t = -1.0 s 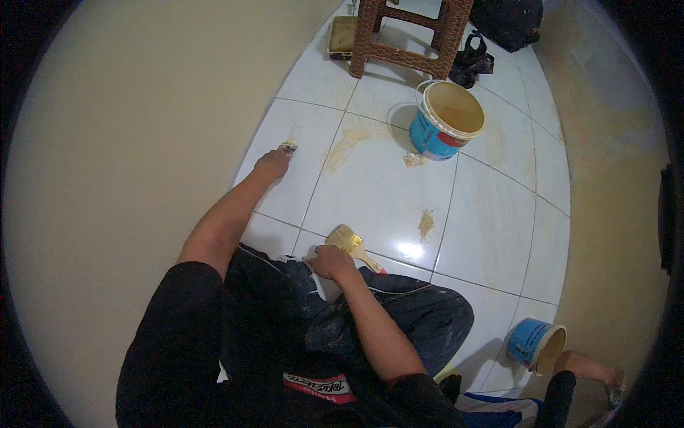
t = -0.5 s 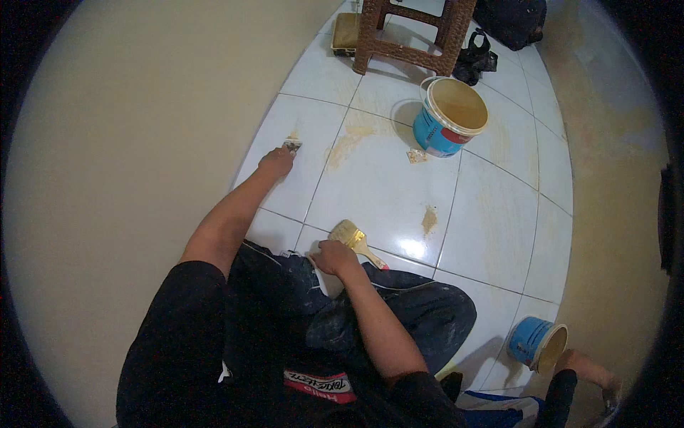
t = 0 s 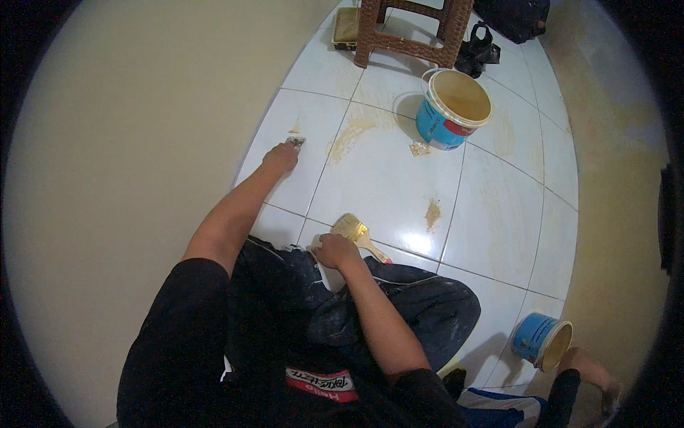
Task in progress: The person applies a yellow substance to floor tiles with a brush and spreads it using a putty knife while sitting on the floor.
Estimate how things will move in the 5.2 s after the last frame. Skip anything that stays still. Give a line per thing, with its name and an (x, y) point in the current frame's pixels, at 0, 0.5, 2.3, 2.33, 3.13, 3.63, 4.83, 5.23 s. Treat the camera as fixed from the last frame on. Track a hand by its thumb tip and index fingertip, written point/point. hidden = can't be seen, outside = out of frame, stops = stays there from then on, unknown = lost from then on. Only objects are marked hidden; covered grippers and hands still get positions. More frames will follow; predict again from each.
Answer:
putty knife with green and white handle: (294, 144) (297, 143) (308, 205) (311, 206) (327, 216) (327, 216) (306, 202) (299, 195)
wide paint brush with yellow bristles: (358, 234) (358, 234) (355, 239) (356, 239) (375, 206) (358, 222) (360, 226) (366, 228)
left hand: (293, 150)/(282, 152) (295, 151)/(287, 154) (309, 210)/(316, 207) (311, 212)/(317, 202) (325, 227)/(330, 205) (327, 230)/(330, 211) (308, 201)/(307, 210) (294, 187)/(303, 197)
right hand: (309, 250)/(319, 247) (310, 250)/(320, 247) (364, 238)/(379, 229) (364, 242)/(380, 231) (378, 214)/(402, 191) (366, 225)/(369, 209) (370, 228)/(378, 201) (375, 234)/(391, 213)

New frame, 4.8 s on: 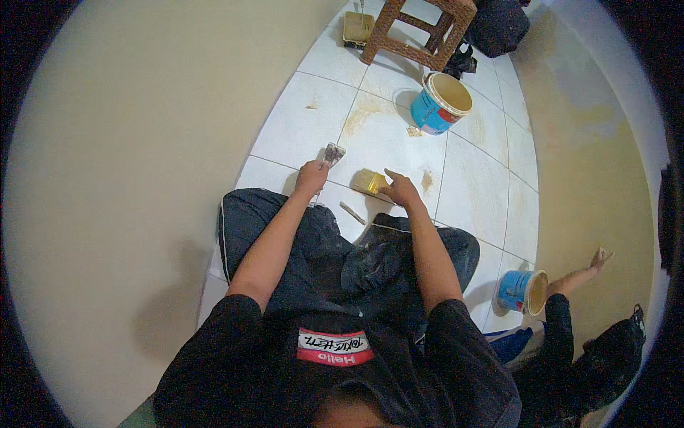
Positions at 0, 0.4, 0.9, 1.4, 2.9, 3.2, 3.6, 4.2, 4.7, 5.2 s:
putty knife with green and white handle: (326, 165) (322, 157) (301, 142) (294, 140) (293, 138) (295, 137) (289, 140) (291, 142) (295, 154) (337, 166)
wide paint brush with yellow bristles: (377, 185) (380, 188) (377, 174) (303, 98) (388, 152) (414, 165) (321, 95) (387, 147) (355, 163) (374, 172)
left hand: (329, 164)/(324, 173) (320, 149)/(325, 160) (302, 137)/(305, 139) (294, 136)/(298, 140) (291, 135)/(296, 138) (293, 133)/(298, 136) (289, 135)/(294, 140) (287, 138)/(296, 141) (292, 154)/(298, 152) (336, 168)/(340, 167)
right hand: (379, 191)/(385, 169) (383, 197)/(394, 181) (380, 179)/(401, 187) (305, 99)/(325, 99) (388, 156)/(408, 164) (414, 168)/(433, 173) (321, 98)/(343, 100) (388, 149)/(406, 155) (355, 168)/(366, 178) (346, 173)/(356, 163)

